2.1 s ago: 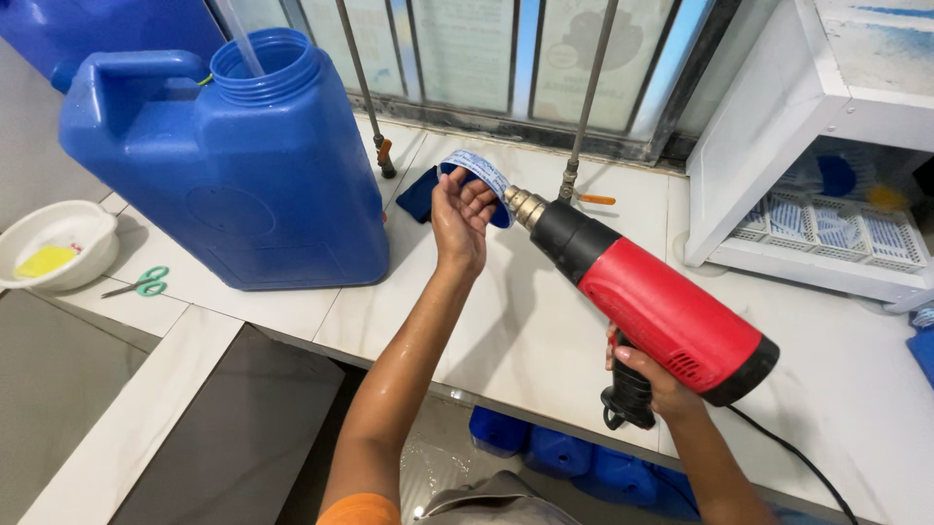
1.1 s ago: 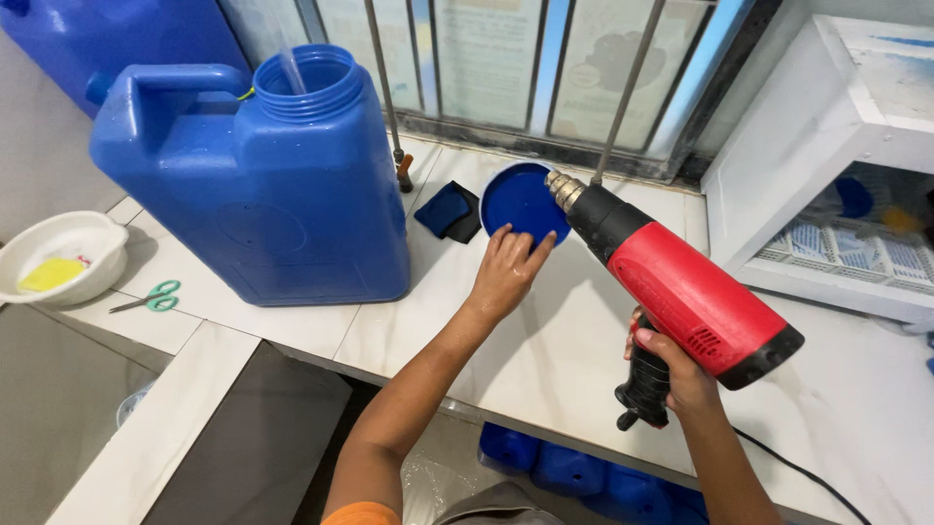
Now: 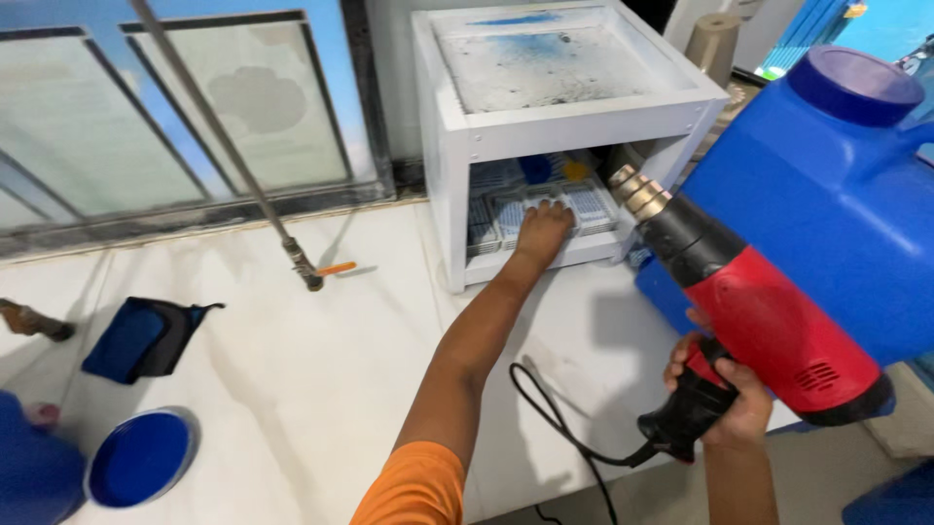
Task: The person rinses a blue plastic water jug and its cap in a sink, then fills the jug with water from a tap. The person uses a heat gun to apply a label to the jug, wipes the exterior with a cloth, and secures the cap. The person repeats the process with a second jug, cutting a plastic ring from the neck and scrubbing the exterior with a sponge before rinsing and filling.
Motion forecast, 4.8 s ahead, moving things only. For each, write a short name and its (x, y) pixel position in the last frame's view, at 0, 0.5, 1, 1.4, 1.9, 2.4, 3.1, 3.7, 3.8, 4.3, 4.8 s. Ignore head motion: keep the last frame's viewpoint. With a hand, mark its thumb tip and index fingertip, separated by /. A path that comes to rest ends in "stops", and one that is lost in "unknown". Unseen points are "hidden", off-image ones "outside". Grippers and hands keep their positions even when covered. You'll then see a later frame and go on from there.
red and black heat gun: (759, 321) (684, 306) (291, 352) outside outside outside outside outside outside outside outside
small printed shrink seal label: hidden (477, 248) outside hidden hidden outside outside outside outside outside outside
left hand: (561, 225)/(566, 214) (466, 245)/(464, 244) outside outside outside outside outside outside outside outside outside
right hand: (726, 365)/(691, 320) (663, 355)/(626, 313) (322, 430)/(287, 384) outside outside outside outside outside outside outside outside

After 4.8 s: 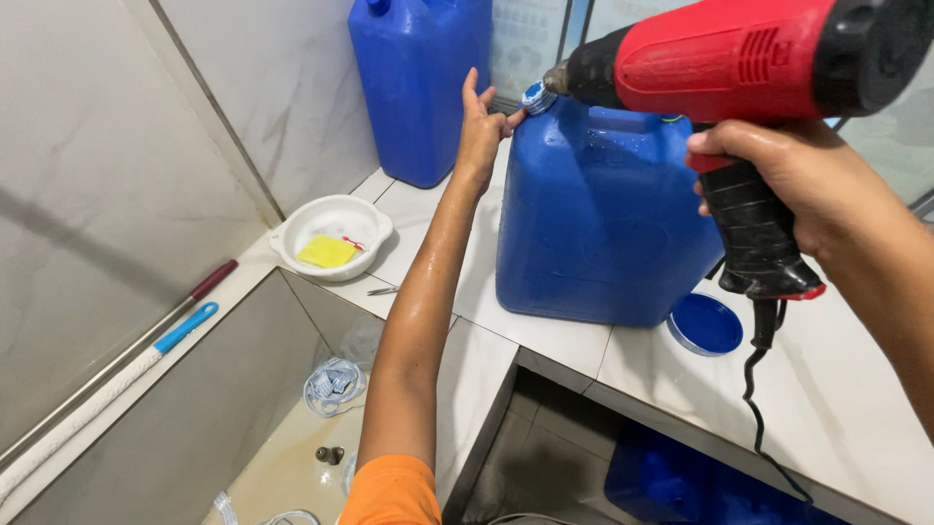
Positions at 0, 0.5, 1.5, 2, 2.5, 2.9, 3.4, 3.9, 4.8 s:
red and black heat gun: (715, 70) (907, 144) hidden hidden hidden hidden hidden hidden hidden
blue and black cloth: (721, 256) (721, 256) (701, 243) (805, 304) (650, 372) (535, 351) (315, 388) (283, 399) (526, 317)
left hand: (503, 125)/(469, 71) (498, 88)/(501, 65) (692, 273)/(677, 265) (792, 341)/(771, 302) (615, 402)/(631, 385) (511, 361)/(525, 344) (347, 393)/(344, 372) (329, 420)/(321, 428) (511, 357)/(498, 322)
right hand: (698, 146)/(700, 142) (890, 244)/(874, 220) outside (883, 324)/(879, 299) (714, 406)/(704, 391) (543, 322)/(529, 325) (284, 360)/(286, 354) (260, 392)/(281, 406) (560, 292)/(552, 270)

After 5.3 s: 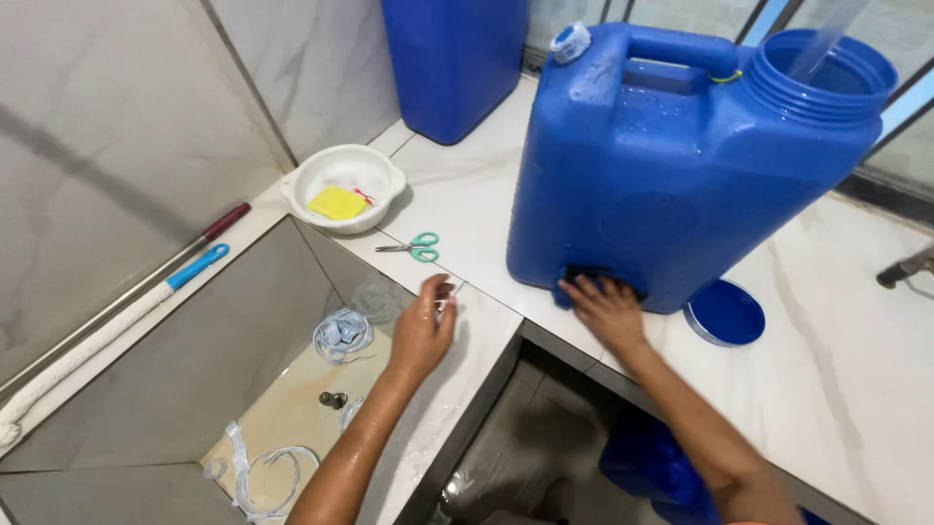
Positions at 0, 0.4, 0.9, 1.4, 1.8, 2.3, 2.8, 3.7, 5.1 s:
blue and black cloth: (595, 284) (659, 269) (702, 278) (726, 249) (744, 227) (654, 59) (705, 251) (609, 133) (530, 125)
blue plastic water jug with open mouth: (679, 168) (679, 168) (647, 168) (638, 166) (639, 162) (624, 173) (616, 156) (677, 160) (649, 163)
left hand: (458, 295)/(450, 273) (506, 217)/(491, 198) (503, 204)/(486, 184) (491, 168)/(489, 148) (510, 110)/(525, 106) (501, 114)/(518, 112) (510, 123)/(520, 118) (628, 129)/(616, 82) (544, 88)/(558, 91)
right hand: (563, 295)/(552, 268) (596, 271)/(617, 238) (705, 268)/(746, 247) (782, 150)/(741, 140) (761, 220)/(732, 199) (690, 76)/(638, 88) (711, 247)/(675, 242) (772, 238)/(800, 206) (774, 251)/(790, 221)

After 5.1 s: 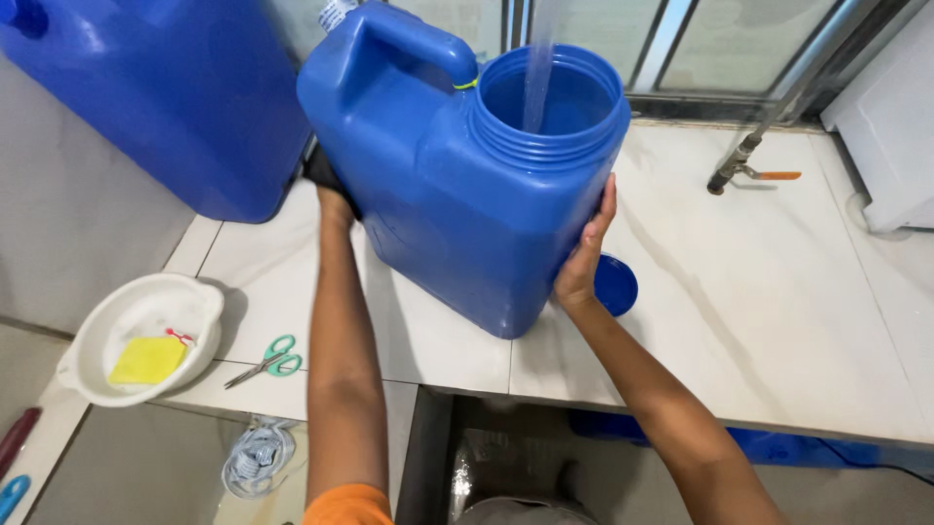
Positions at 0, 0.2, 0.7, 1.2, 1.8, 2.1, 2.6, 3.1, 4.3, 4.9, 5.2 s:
large round blue cap: (610, 286) (610, 286) (610, 286) (610, 286) (610, 286) (610, 286) (610, 286) (610, 286) (576, 349) (397, 475) (411, 473)
blue and black cloth: (327, 171) (373, 263) (451, 333) (582, 259) (517, 214) (342, 58) (489, 132) (582, 179) (571, 277) (438, 340) (400, 346)
blue plastic water jug with open mouth: (464, 168) (449, 166) (417, 178) (419, 177) (428, 183) (436, 189) (439, 174) (481, 210) stops
left hand: (319, 129)/(341, 121) (378, 226)/(376, 212) (456, 330)/(421, 320) (599, 275)/(580, 238) (494, 280)/(383, 258) (496, 289)/(390, 268) (500, 297)/(388, 278) (587, 356)/(547, 313) (585, 404)/(504, 336) (427, 512)/(329, 457) (437, 510)/(341, 452)
right hand: (602, 225)/(607, 182) (603, 179)/(575, 165) (509, 119)/(465, 126) (619, 243)/(569, 236) (507, 177)/(474, 176) (346, 82)/(310, 27) (458, 201)/(431, 212) (543, 177)/(545, 156) (558, 312)/(543, 282) (424, 361)/(407, 334) (390, 384)/(369, 354)

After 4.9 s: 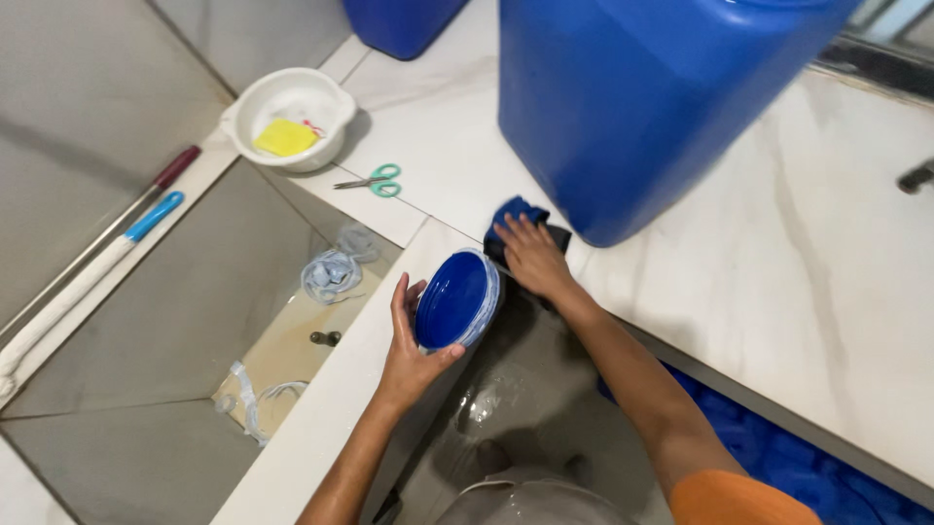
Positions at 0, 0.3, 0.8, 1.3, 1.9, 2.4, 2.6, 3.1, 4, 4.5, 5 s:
large round blue cap: (457, 302) (469, 306) (631, 304) (708, 277) hidden hidden hidden hidden hidden hidden (704, 280)
blue and black cloth: (524, 236) (488, 225) (749, 351) (556, 259) (327, 255) (124, 323) (69, 310) (69, 323) (52, 328) (127, 344) (225, 318)
left hand: (466, 351)/(402, 276) (475, 353)/(413, 278) (623, 352)/(560, 250) (714, 318)/(708, 230) (45, 424)/(3, 429) outside outside (20, 337)/(15, 325) (50, 308)/(30, 290) (134, 302)/(161, 288) (255, 299)/(276, 298)
right hand: (504, 249)/(497, 219) (466, 254)/(458, 221) (715, 387)/(704, 345) (536, 271)/(534, 240) (329, 242)/(336, 225) (129, 301)/(124, 279) (54, 285)/(77, 272) (62, 293)/(82, 288) (94, 356)/(80, 335) (146, 362)/(123, 328) (200, 299)/(220, 307)

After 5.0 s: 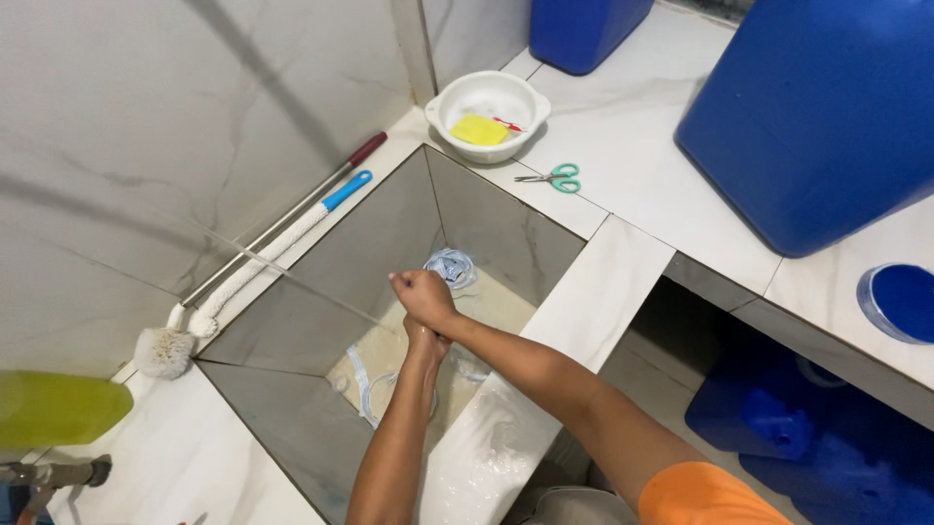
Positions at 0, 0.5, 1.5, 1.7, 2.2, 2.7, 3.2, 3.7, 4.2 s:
large round blue cap: (902, 303) (902, 303) (535, 256) (339, 281) (266, 247) (337, 292) (509, 242) (643, 124) (776, 82)
blue and black cloth: (423, 289) (495, 279) (606, 173) stops
orange tap valve lever: outside outside outside outside outside (36, 520) hidden hidden hidden
left hand: (418, 280)/(435, 282) (462, 246)/(452, 233) (490, 255)/(485, 249) (316, 282)/(321, 275) (253, 261)/(271, 258) (100, 470)/(29, 515) (535, 283)/(500, 222) (591, 122)/(539, 119) (609, 88)/(619, 88)
right hand: (388, 270)/(396, 282) (513, 260)/(510, 261) (567, 259)/(561, 234) (343, 240)/(339, 237) (314, 280)/(291, 279) (338, 275)/(332, 258) (513, 218)/(504, 221) (884, 181)/(867, 175) (804, 120)/(802, 105)

